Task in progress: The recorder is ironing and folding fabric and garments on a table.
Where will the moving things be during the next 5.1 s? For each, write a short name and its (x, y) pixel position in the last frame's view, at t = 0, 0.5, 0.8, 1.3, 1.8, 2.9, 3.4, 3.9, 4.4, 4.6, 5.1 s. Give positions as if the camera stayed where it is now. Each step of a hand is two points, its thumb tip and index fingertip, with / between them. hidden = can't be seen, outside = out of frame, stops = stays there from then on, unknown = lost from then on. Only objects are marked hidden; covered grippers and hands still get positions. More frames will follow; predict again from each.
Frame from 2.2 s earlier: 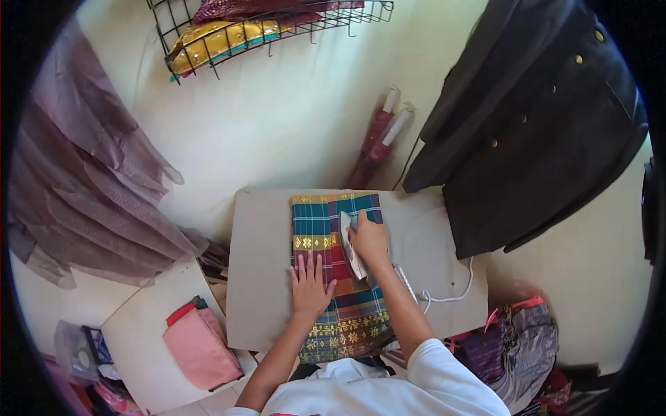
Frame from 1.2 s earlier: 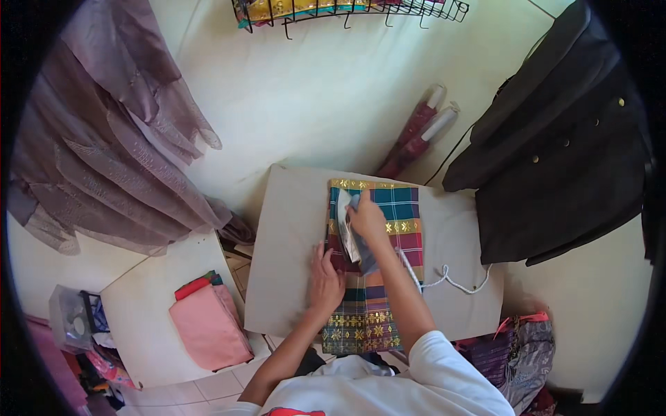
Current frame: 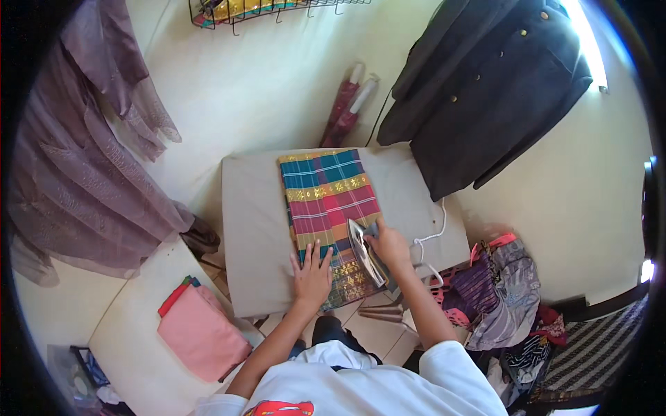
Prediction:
blue and silver clothes iron: (370, 254) (365, 214) (354, 178) (384, 171) (404, 176) stops
multicolored plaid sarong with gold trim: (333, 223) (333, 223) (333, 223) (336, 221) (328, 226) (330, 223) (326, 220) (328, 221) (319, 227) (322, 224) (330, 218)
left hand: (329, 268)/(331, 248) (345, 248)/(335, 225) unknown
right hand: (366, 237)/(376, 223) (359, 201)/(370, 190) (346, 169)/(355, 159) (373, 162)/(380, 151) (341, 176)/(353, 163) (372, 268)/(369, 265) (370, 246)/(372, 242) (365, 228)/(370, 222) (326, 175)/(335, 164) (328, 175)/(338, 161) (356, 170)/(360, 167)

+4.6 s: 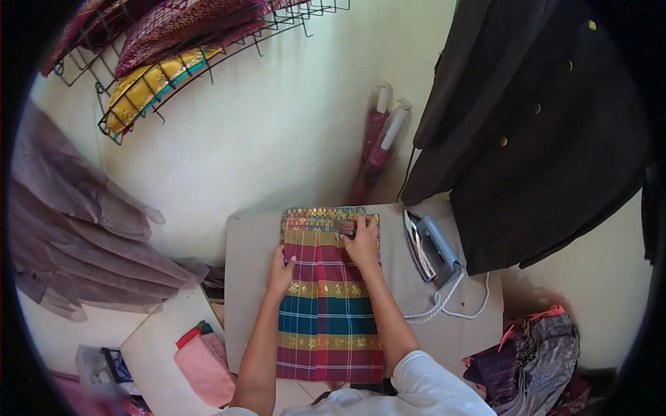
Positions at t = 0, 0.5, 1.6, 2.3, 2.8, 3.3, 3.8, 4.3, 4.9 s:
blue and silver clothes iron: (432, 248) (432, 248) (432, 248) (432, 248) (431, 242) (398, 321) (374, 268) (349, 264) (326, 264)
left hand: (295, 256)/(289, 245) (304, 254)/(300, 244) (321, 312)/(319, 289) (340, 323)/(341, 302) (337, 281)/(334, 258) (339, 302)/(328, 275) (335, 323)/(329, 297) (317, 325)/(303, 297) (302, 324)/(294, 301)
right hand: (344, 236)/(355, 220) (374, 235)/(379, 231) (347, 297)/(354, 273) (414, 292)/(421, 275) (422, 229)/(436, 223) (396, 312)/(415, 303) (367, 248)/(384, 244) (338, 244)/(355, 241) (315, 246)/(332, 241)

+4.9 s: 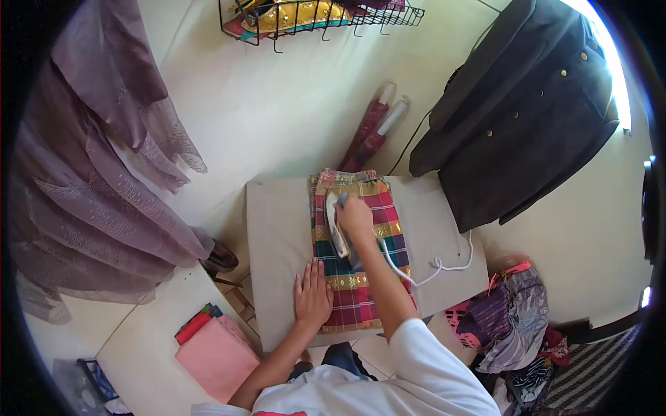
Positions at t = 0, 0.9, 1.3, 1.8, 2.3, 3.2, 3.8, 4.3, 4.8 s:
blue and silver clothes iron: (342, 227) (388, 265) (385, 229) (332, 213) (329, 227) (375, 279) (420, 250) (430, 254) (430, 254)
left hand: (327, 286)/(319, 262) (335, 286)/(333, 272) (349, 291)/(334, 275) (337, 290)/(319, 265) (339, 286)/(313, 263) (345, 294)/(348, 273) (350, 317)/(349, 300) (348, 313)/(345, 303) (304, 272)/(298, 261)
right hand: (335, 209)/(350, 204) (383, 247)/(396, 241) (381, 211)/(391, 208) (328, 196)/(342, 192) (323, 208)/(337, 202) (375, 266)/(389, 258) (416, 239)/(428, 230) (400, 305)/(397, 292) (389, 257)/(387, 248)

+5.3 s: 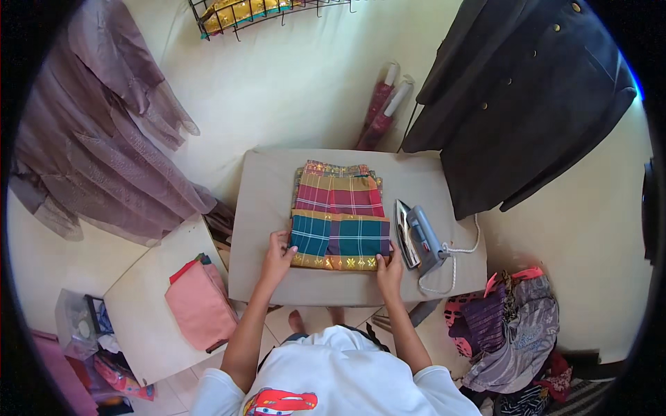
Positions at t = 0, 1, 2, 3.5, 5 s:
blue and silver clothes iron: (418, 236) (416, 235) (344, 249) (419, 248) (419, 248)
left hand: (293, 246)/(284, 231) (343, 253)/(338, 225) (322, 243)/(321, 222) (300, 267)/(303, 250) (314, 202)/(298, 195)
right hand: (377, 256)/(389, 243) (409, 211)/(425, 206) (341, 226)/(359, 216) (372, 270)/(370, 247) (383, 220)/(394, 223)

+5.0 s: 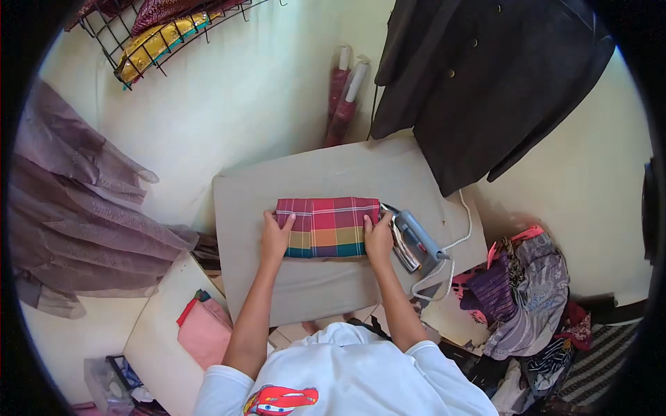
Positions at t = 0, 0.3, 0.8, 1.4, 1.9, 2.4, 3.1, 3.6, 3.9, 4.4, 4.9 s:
blue and silver clothes iron: (412, 241) (412, 241) (412, 241) (391, 237) (347, 243) (355, 250) (324, 262) (374, 237) (398, 186) (404, 205) (404, 208)
multicolored plaid sarong with gold trim: (327, 227) (327, 231) (331, 229) (323, 253) (318, 255) (318, 255) (318, 255) (318, 255) (326, 253) (329, 253) (301, 266)
left hand: (292, 216)/(275, 211) (318, 225)/(309, 200) (295, 220)/(276, 211) (304, 258)/(288, 236) (320, 259)/(310, 237) (315, 257)/(298, 234) (303, 262)/(277, 247) (301, 261)/(264, 250) (303, 258)/(283, 250) (294, 254)/(300, 249) (286, 282)/(286, 269)
right hand: (367, 218)/(380, 217) (344, 221)/(355, 200) (406, 214)/(422, 203) (385, 217)/(403, 213) (342, 227)/(355, 215) (354, 232)/(371, 217) (323, 253)/(332, 237) (372, 218)/(386, 205) (405, 172)/(413, 169) (403, 205)/(412, 196) (350, 256)/(332, 255)

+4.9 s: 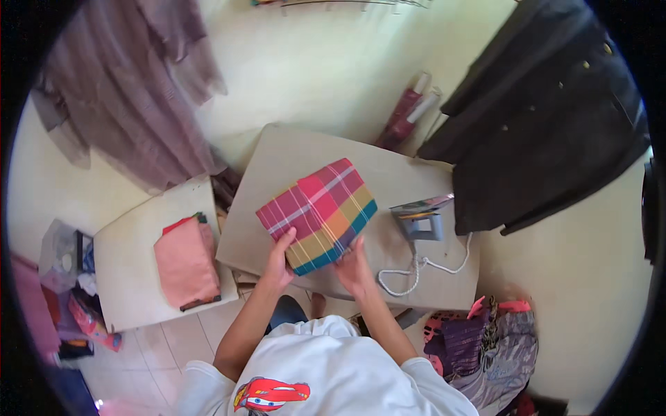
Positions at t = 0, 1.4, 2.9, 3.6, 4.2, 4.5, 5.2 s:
multicolored plaid sarong with gold trim: (317, 215) (186, 243) hidden (184, 255) stops
gray-lilac patterned cloth: (507, 356) (507, 356) (484, 343) (463, 342) (433, 292) (365, 270) (350, 274)
left hand: (292, 231)/(296, 223) (211, 259)/(203, 240) (497, 334)/(490, 345) (498, 343)/(496, 337) (406, 321)/(411, 313) (345, 251)/(362, 241) (324, 244)/(321, 243)
right hand: (358, 238)/(341, 234) (212, 283)/(212, 265) (471, 361)/(475, 354) (494, 366)/(501, 357) (460, 317)/(454, 302) (377, 333)/(378, 317) (367, 287)/(376, 274)

